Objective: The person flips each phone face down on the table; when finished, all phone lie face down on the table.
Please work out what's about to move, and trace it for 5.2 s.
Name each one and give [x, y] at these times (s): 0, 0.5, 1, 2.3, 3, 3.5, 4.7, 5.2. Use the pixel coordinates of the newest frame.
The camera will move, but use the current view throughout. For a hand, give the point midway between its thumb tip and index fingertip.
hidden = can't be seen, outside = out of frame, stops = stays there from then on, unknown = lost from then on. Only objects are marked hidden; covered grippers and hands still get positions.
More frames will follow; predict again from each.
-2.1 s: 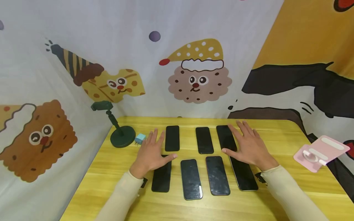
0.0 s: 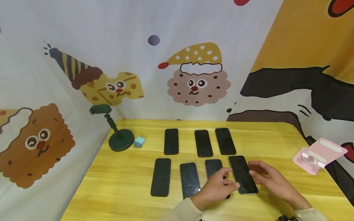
white smartphone: [243, 175] [242, 175] [242, 176] [248, 175] [253, 174] [251, 172] [245, 174] [244, 177]
left hand: [239, 178] [240, 176] [238, 175] [248, 171] [247, 173] [246, 171] [245, 176] [240, 175]

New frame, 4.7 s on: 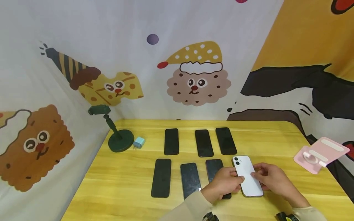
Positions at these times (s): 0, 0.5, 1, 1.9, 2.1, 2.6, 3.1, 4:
pink smartphone: [214, 168] [214, 168] [214, 168] [219, 183] [220, 182] [218, 183] [218, 184] [224, 181]
left hand: [246, 176] [241, 175] [222, 165] [212, 169] [212, 169] [211, 166] [218, 169] [220, 170]
right hand: [254, 173] [253, 173] [243, 166] [225, 174] [225, 174] [223, 174] [220, 172] [229, 167]

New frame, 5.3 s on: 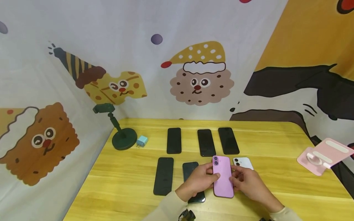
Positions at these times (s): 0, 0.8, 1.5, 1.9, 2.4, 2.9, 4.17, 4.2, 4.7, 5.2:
teal blue smartphone: [190, 170] [190, 170] [190, 170] [190, 170] [193, 182] [191, 179] [192, 178] [192, 178] [189, 172] [191, 176]
left hand: [220, 170] [217, 172] [197, 168] [187, 172] [185, 170] [186, 170] [193, 169] [192, 168] [186, 165] [188, 169]
right hand: [231, 174] [230, 173] [212, 167] [202, 172] [201, 175] [198, 175] [199, 168] [199, 167] [197, 165] [201, 172]

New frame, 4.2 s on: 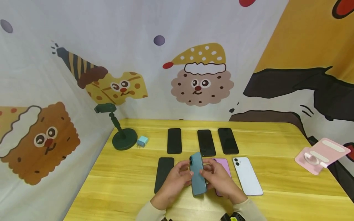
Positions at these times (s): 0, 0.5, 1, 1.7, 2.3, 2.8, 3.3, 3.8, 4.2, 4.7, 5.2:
black smartphone: [164, 170] [164, 170] [164, 170] [164, 170] [164, 170] [164, 170] [164, 170] [168, 171] [169, 170] [171, 171] [173, 173]
left hand: [193, 168] [187, 165] [189, 169] [190, 170] [181, 165] [161, 165] [159, 166] [157, 164] [159, 165] [165, 165] [172, 165]
right hand: [200, 167] [198, 165] [202, 171] [199, 172] [196, 166] [182, 165] [174, 169] [173, 170] [173, 170] [173, 169] [174, 167]

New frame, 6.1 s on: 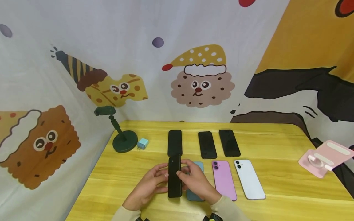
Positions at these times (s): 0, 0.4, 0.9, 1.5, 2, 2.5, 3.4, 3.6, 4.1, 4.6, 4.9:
left hand: [169, 170] [167, 169] [167, 171] [165, 171] [164, 170] [165, 165] [170, 147] [170, 143] [169, 140] stops
right hand: [178, 167] [178, 169] [179, 171] [177, 171] [179, 170] [180, 166] [182, 149] [182, 146] [181, 143] [181, 145] [181, 146]

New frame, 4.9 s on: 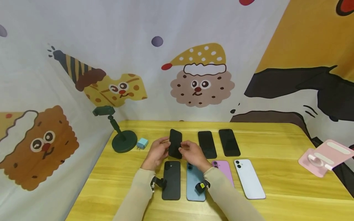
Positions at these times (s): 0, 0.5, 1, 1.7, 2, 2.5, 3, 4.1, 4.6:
black smartphone: [175, 144] [178, 143] [182, 143] [185, 140] [184, 140] [182, 141] [181, 145] [182, 146] [184, 146]
left hand: [170, 140] [176, 138] [183, 141] [180, 141] [179, 141] [176, 140] [176, 142] [176, 144] [184, 141]
right hand: [181, 146] [183, 143] [184, 141] [188, 139] [187, 139] [188, 142] [188, 146] [190, 146] [197, 141]

